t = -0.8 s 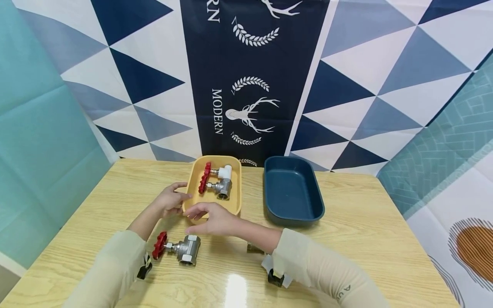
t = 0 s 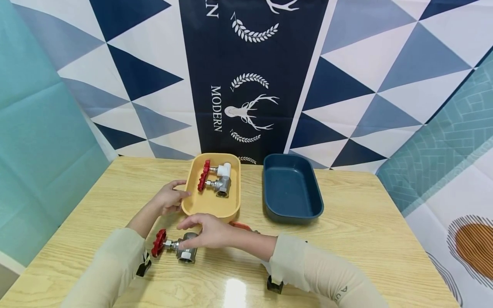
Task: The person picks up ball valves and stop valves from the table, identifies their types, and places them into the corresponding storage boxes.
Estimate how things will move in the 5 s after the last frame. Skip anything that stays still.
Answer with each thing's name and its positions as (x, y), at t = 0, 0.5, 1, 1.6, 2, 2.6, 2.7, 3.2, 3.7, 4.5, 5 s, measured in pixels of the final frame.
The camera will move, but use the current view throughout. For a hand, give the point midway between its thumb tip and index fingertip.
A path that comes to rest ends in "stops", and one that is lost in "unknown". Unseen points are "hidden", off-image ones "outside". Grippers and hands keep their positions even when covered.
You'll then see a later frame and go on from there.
right hand: (186, 237) (184, 241) (182, 243) (180, 247) (179, 250) (182, 252) (182, 251) (182, 250) (183, 250) (185, 250) (187, 249)

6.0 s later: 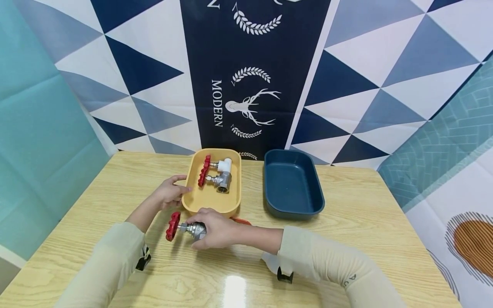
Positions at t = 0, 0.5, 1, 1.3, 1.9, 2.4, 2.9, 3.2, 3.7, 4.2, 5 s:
large silver stop valve with red handwheel: (191, 228) (197, 223) (202, 217) (203, 214) (208, 208) (210, 202) (211, 200) (212, 198) (213, 195) stops
right hand: (196, 236) (201, 230) (207, 224) (209, 220) (213, 214) (216, 209) (218, 205) (219, 204) (220, 200) stops

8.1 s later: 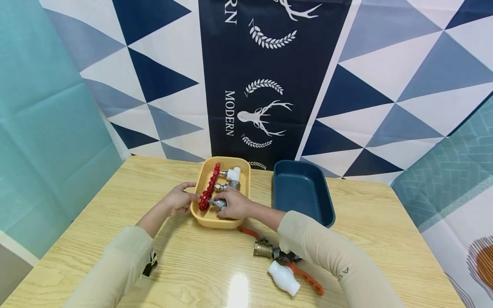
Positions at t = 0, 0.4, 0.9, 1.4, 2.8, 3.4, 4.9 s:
large silver stop valve with red handwheel: (217, 204) (218, 206) (217, 206) (217, 207) (215, 207) (215, 208) (228, 210)
left hand: (206, 190) (207, 191) (206, 190) (207, 190) (207, 190) (207, 190) (201, 177)
right hand: (223, 208) (224, 209) (224, 210) (224, 210) (222, 211) (223, 212) (238, 199)

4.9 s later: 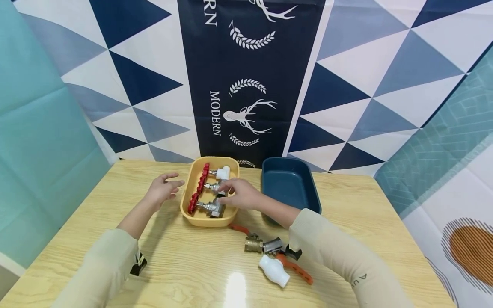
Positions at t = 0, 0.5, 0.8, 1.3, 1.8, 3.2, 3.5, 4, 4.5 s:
left hand: (189, 177) (201, 171) (212, 170) (229, 171) (244, 173) (268, 178) (270, 179) stops
right hand: (226, 197) (237, 196) (245, 197) (256, 202) (266, 209) (276, 234) (278, 241) (280, 251) (282, 255)

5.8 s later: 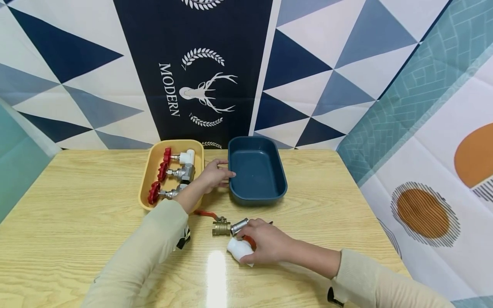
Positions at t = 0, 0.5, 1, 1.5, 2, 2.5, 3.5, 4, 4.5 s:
white plastic ball valve with orange lever: (242, 250) (241, 251) (242, 253) (243, 244) (248, 228) (251, 220) (255, 205) (257, 199) (258, 195)
right hand: (247, 250) (245, 254) (247, 256) (248, 247) (253, 231) (255, 223) (259, 208) (262, 202) (263, 197)

